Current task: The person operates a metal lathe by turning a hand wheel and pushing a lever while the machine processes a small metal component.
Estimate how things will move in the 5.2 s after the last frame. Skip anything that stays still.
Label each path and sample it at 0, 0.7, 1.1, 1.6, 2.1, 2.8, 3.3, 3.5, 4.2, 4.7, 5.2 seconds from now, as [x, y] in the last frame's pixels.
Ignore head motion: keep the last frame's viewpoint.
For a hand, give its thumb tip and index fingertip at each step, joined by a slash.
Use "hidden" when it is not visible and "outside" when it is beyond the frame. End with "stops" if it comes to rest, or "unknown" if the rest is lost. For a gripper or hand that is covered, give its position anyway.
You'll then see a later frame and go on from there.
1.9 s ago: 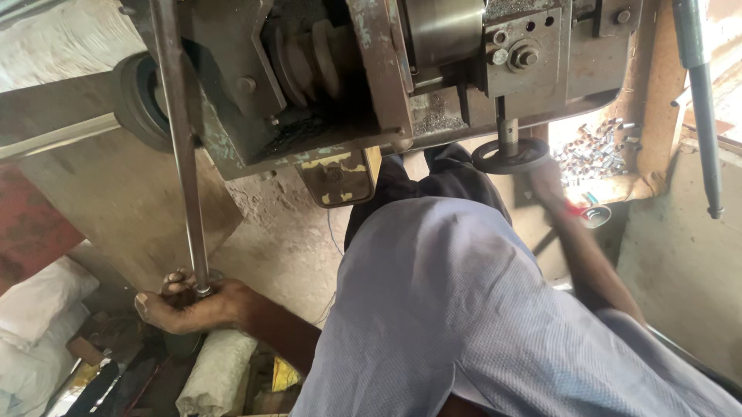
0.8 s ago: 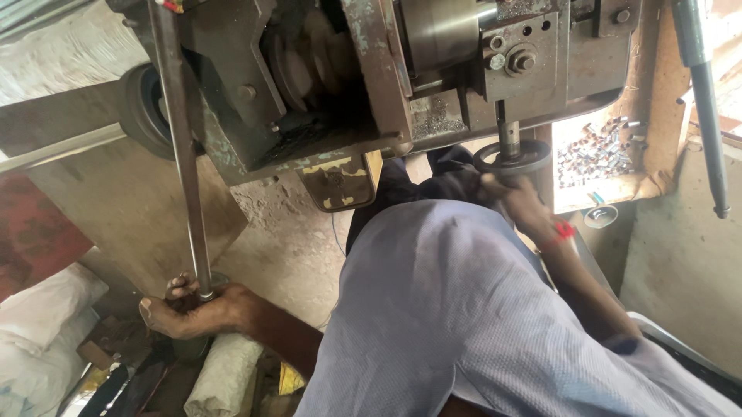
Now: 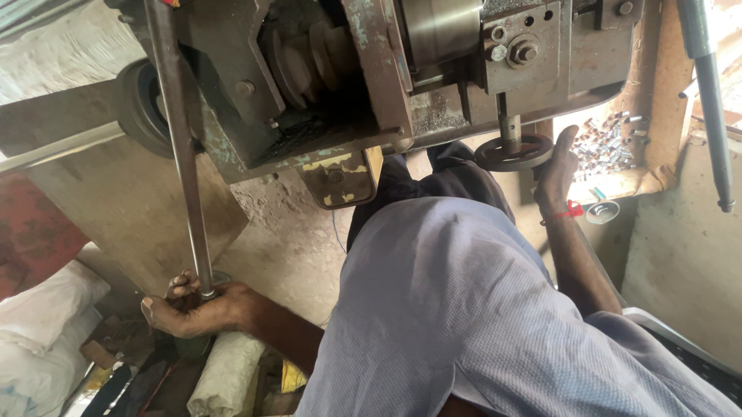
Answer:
left hand: [149, 304]/[149, 295] [154, 302]/[155, 293] [148, 304]/[149, 292] [146, 305]/[146, 298] [149, 305]/[148, 297] [147, 303]/[147, 295] [185, 291]/[159, 302] [146, 303]/[147, 293] stops
right hand: [572, 131]/[534, 143] [491, 174]/[489, 174] [492, 169]/[495, 157] [509, 160]/[496, 170] [582, 135]/[534, 146] [507, 151]/[505, 151] [500, 153]/[505, 144] [482, 172]/[483, 157] [573, 137]/[529, 142] [568, 133]/[530, 148] [524, 166]/[513, 169]

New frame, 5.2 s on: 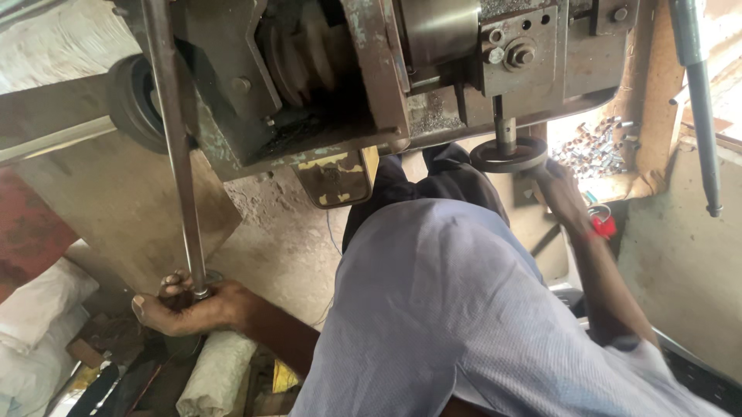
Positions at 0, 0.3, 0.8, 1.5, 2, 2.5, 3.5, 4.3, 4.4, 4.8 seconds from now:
left hand: [141, 303]/[140, 291] [180, 287]/[156, 295] [138, 303]/[140, 293] [141, 306]/[143, 295] [140, 304]/[142, 295] [148, 303]/[147, 295] [140, 304]/[141, 295] [149, 302]/[144, 293] [138, 301]/[140, 293] [147, 302]/[151, 294]
right hand: [519, 168]/[508, 171] [491, 160]/[494, 160] [515, 162]/[511, 153] [574, 137]/[525, 146] [475, 167]/[479, 170] [475, 169]/[482, 163] [562, 141]/[525, 147] [478, 163]/[484, 148] [496, 155]/[496, 144] [489, 161]/[486, 152]

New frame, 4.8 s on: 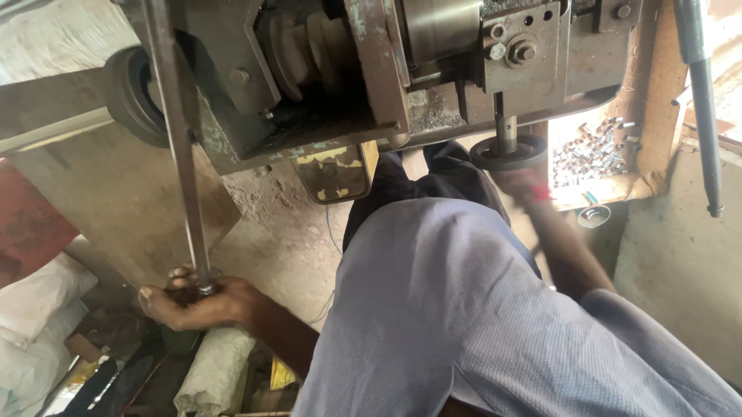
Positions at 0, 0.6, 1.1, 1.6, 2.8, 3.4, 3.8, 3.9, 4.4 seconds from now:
right hand: [491, 159]/[488, 150] [499, 166]/[494, 158] [575, 136]/[530, 142] [573, 133]/[528, 142] [500, 173]/[495, 175] [570, 141]/[528, 146] [579, 131]/[529, 142] [573, 133]/[529, 142] [526, 164]/[515, 165]

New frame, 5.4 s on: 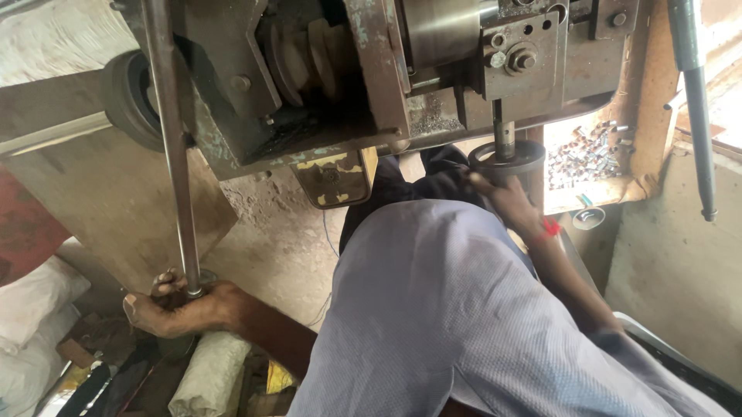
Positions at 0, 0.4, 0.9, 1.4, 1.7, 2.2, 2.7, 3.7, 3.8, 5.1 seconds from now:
left hand: [131, 301]/[136, 290] [134, 298]/[136, 289] [139, 303]/[141, 290] [138, 301]/[138, 291] [166, 302]/[149, 292] [132, 302]/[134, 292] stops
right hand: [487, 174]/[483, 173] [573, 139]/[526, 145] [530, 154]/[515, 158] [499, 177]/[489, 177] [501, 155]/[494, 148] [494, 167]/[491, 154] [574, 140]/[527, 146] [504, 182]/[495, 185] [488, 179]/[484, 176] [577, 138]/[528, 144]

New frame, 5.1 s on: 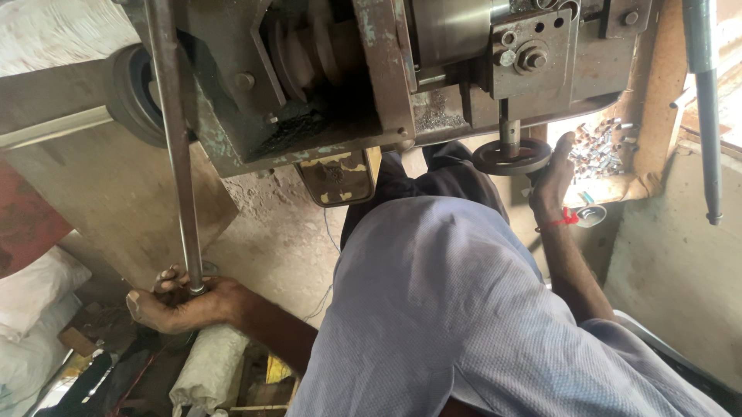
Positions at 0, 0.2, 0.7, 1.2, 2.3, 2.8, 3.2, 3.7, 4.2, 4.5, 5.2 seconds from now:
left hand: [133, 298]/[134, 288] [135, 300]/[136, 289] [140, 300]/[140, 286] [177, 286]/[153, 294] [137, 303]/[136, 291] [141, 301]/[142, 287] [165, 283]/[144, 290] [136, 297]/[137, 290] stops
right hand: [576, 137]/[528, 142] [575, 134]/[528, 141] [525, 159]/[515, 155] [496, 156]/[494, 153] [580, 138]/[528, 145] [490, 151]/[487, 149] [488, 173]/[486, 164] [510, 172]/[502, 165] [559, 145]/[524, 148] [580, 137]/[529, 143] [521, 160]/[513, 158]

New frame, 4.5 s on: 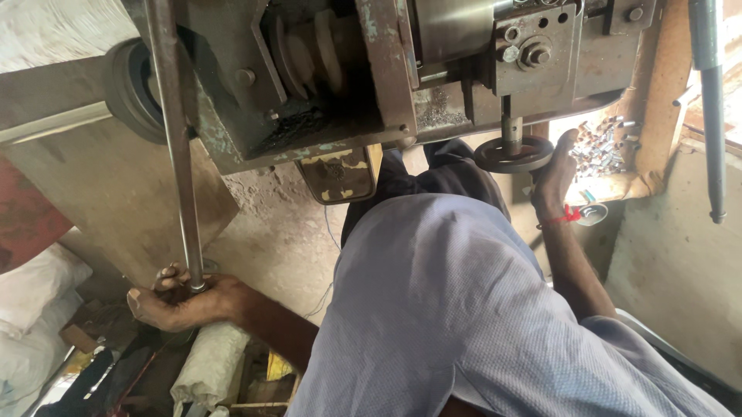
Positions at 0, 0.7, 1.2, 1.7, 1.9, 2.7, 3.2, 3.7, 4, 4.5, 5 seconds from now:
left hand: [137, 296]/[136, 287] [136, 296]/[137, 285] [178, 280]/[154, 289] [135, 299]/[136, 285] [136, 296]/[136, 284] [141, 297]/[140, 282] [139, 295]/[139, 283] [135, 295]/[135, 285] [136, 297]/[135, 284] stops
right hand: [581, 135]/[530, 141] [522, 158]/[513, 157] [496, 154]/[495, 154] [492, 168]/[496, 161] [541, 151]/[513, 162] [534, 151]/[514, 158] [495, 182]/[490, 183] [487, 174]/[485, 169] [491, 167]/[493, 160] [581, 139]/[530, 144] [529, 155]/[513, 160]

